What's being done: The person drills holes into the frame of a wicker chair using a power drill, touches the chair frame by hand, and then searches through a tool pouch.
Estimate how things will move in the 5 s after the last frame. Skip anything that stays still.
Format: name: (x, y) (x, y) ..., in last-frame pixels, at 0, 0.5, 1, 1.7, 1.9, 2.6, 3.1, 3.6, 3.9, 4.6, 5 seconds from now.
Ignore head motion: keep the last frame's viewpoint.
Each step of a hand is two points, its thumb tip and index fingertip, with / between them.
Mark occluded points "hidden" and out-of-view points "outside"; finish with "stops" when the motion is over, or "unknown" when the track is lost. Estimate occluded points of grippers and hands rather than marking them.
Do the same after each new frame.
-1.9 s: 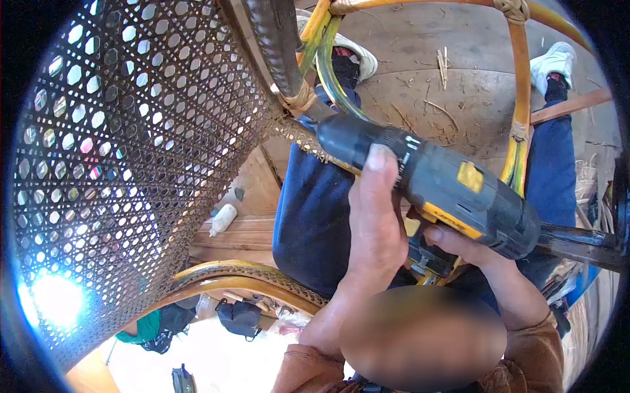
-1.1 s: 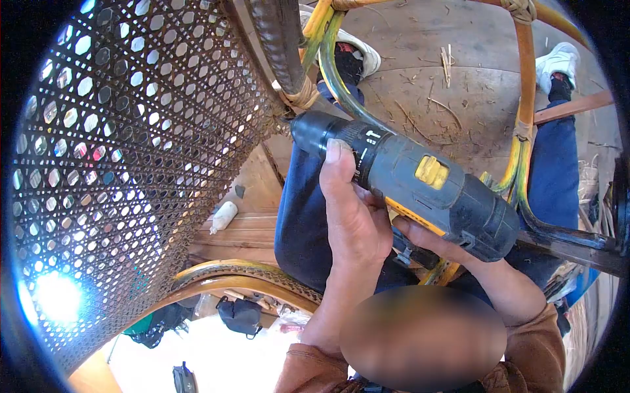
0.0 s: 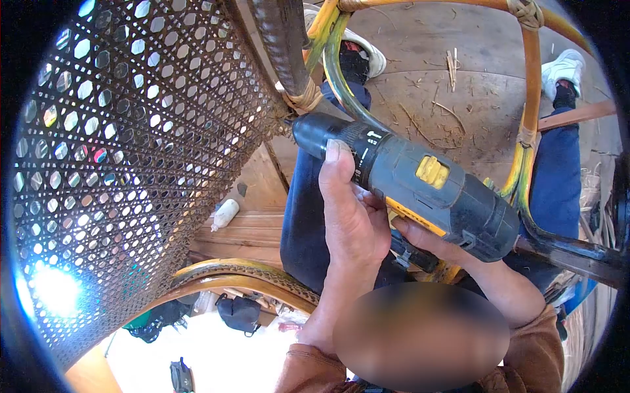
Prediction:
gray and yellow cordless drill: (415, 185) (406, 180) (427, 186) (411, 192) (405, 195) (396, 201) (385, 197) (449, 200) (447, 176) (443, 170) (440, 168)
left hand: (326, 152)/(355, 128) (316, 149)/(344, 127) (353, 155)/(378, 133) (333, 167)/(362, 140) (322, 169)/(356, 143) (308, 168)/(386, 156) (295, 167)/(372, 151) (384, 166)/(415, 155) (372, 133)/(418, 129) (349, 133)/(401, 124) (341, 134)/(397, 123)
right hand: (400, 222)/(385, 195) (393, 226)/(380, 195) (403, 234)/(402, 200) (404, 244)/(396, 205) (406, 239)/(396, 197) (401, 220)/(389, 203) (391, 222)/(381, 200) (434, 260)/(429, 216) (443, 226)/(438, 185) (435, 221)/(429, 174) (433, 216)/(428, 173)

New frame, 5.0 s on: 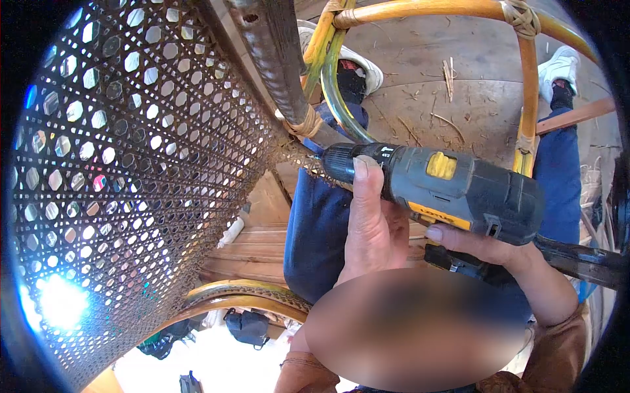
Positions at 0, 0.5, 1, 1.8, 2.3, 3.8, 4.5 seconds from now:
gray and yellow cordless drill: (438, 194) (439, 194) (441, 193) (434, 186) (441, 192) (425, 187) (448, 198)
left hand: (341, 166)/(396, 149) (349, 164)/(397, 148) (353, 164)/(396, 147) (352, 160)/(387, 144) (363, 164)/(403, 151) (338, 159)/(382, 145) (374, 169)/(414, 155)
right hand: (431, 240)/(426, 197) (430, 240)/(424, 199) (434, 235)/(427, 194) (429, 233)/(422, 190) (434, 240)/(430, 200) (409, 231)/(405, 196) (437, 247)/(433, 204)

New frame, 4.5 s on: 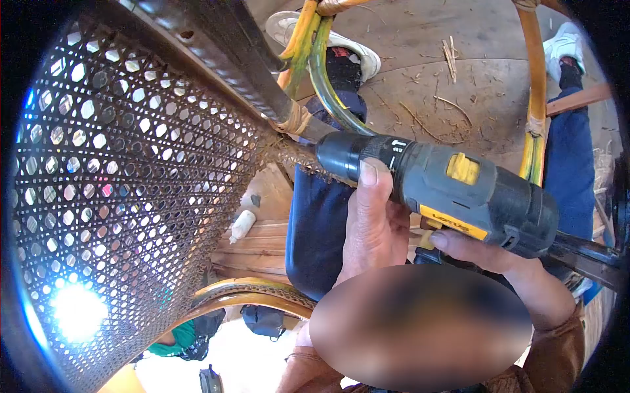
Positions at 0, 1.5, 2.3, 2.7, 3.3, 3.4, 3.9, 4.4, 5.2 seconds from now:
gray and yellow cordless drill: (445, 195) (416, 178) (409, 179) (403, 177) (409, 175) (408, 175) (410, 177) (418, 321) (315, 342)
left hand: (355, 168)/(406, 147) (326, 156)/(362, 136) (340, 153)/(382, 150) (325, 152)/(371, 142) (326, 152)/(367, 138) (326, 151)/(367, 137) (332, 151)/(384, 149) (317, 322)/(421, 287) (272, 316)/(319, 341)
right hand: (434, 248)/(429, 200) (407, 223)/(401, 192) (414, 226)/(410, 198) (405, 222)/(400, 193) (403, 217)/(399, 193) (403, 218)/(399, 193) (408, 221)/(405, 197) (411, 353)/(414, 302) (279, 164)/(292, 153)

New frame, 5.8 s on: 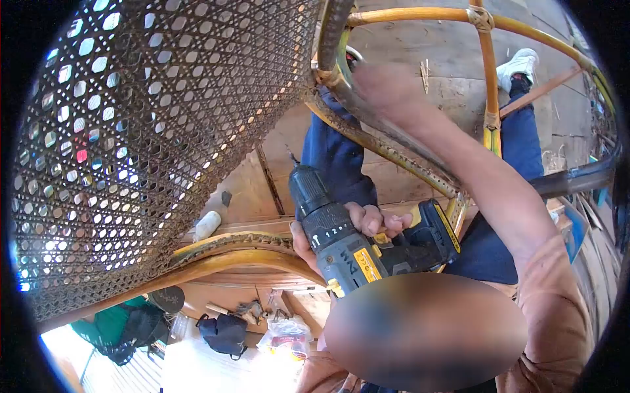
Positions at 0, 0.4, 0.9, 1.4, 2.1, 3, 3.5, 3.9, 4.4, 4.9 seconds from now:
gray and yellow cordless drill: (351, 248) (360, 247) (357, 244) (375, 217) (482, 120) (451, 91) (449, 93) (445, 90) (439, 90) (435, 87)
left hand: (289, 230)/(357, 230) (296, 223)/(374, 221) (294, 219)/(362, 221) (305, 201)/(387, 204) (442, 98)/(462, 104) (392, 81)/(424, 81) (397, 79)/(419, 81) (385, 78)/(417, 80) (381, 76)/(405, 79) (379, 76)/(402, 76)
right hand: (358, 84)/(359, 84) (326, 118)/(340, 116) (341, 122)/(350, 117) (451, 220)/(427, 185) (512, 159)/(485, 150) (465, 124)/(452, 117) (463, 127)/(450, 114) (454, 114)/(443, 108) (449, 118)/(432, 95) (448, 125)/(430, 99)

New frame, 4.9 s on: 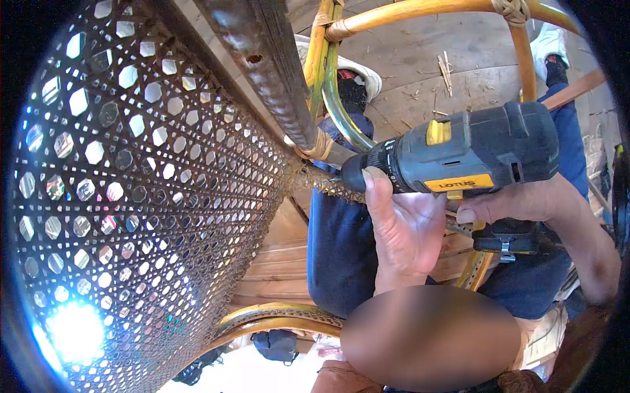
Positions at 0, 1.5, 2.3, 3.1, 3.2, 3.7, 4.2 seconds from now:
gray and yellow cordless drill: (454, 162) (479, 168) (464, 165) (455, 169) (452, 169) (440, 173) (439, 172)
left hand: (366, 177)/(408, 139) (399, 172)/(445, 147) (379, 176)/(424, 145) (369, 181)/(411, 144) (367, 181)/(407, 146) (361, 182)/(402, 145) (358, 182)/(409, 147)
right hand: (465, 224)/(448, 171) (488, 217)/(481, 181) (472, 212)/(458, 170) (462, 219)/(447, 177) (461, 219)/(447, 175) (452, 217)/(443, 179) (452, 218)/(447, 182)

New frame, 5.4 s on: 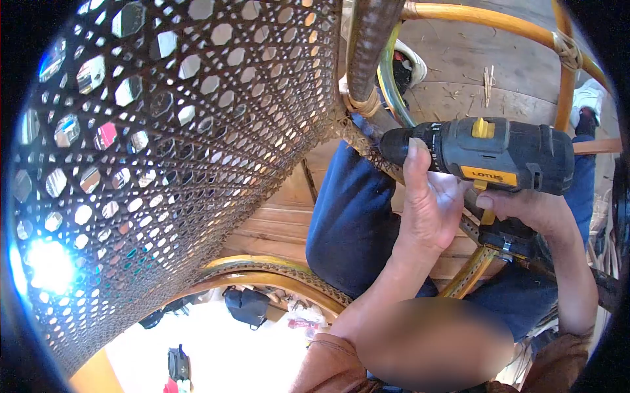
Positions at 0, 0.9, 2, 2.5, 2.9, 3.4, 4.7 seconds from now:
gray and yellow cordless drill: (480, 160) (478, 160) (501, 171) (498, 171) (502, 173) (498, 170) (481, 164)
left hand: (412, 141)/(451, 126) (410, 142)/(445, 125) (433, 148)/(480, 138) (432, 151)/(479, 140) (438, 152)/(484, 143) (428, 148)/(465, 134) (412, 144)/(453, 133)
right hand: (478, 204)/(475, 169) (478, 204)/(476, 168) (501, 215)/(496, 179) (498, 217)/(494, 181) (502, 220)/(497, 179) (495, 217)/(490, 176) (483, 211)/(480, 171)

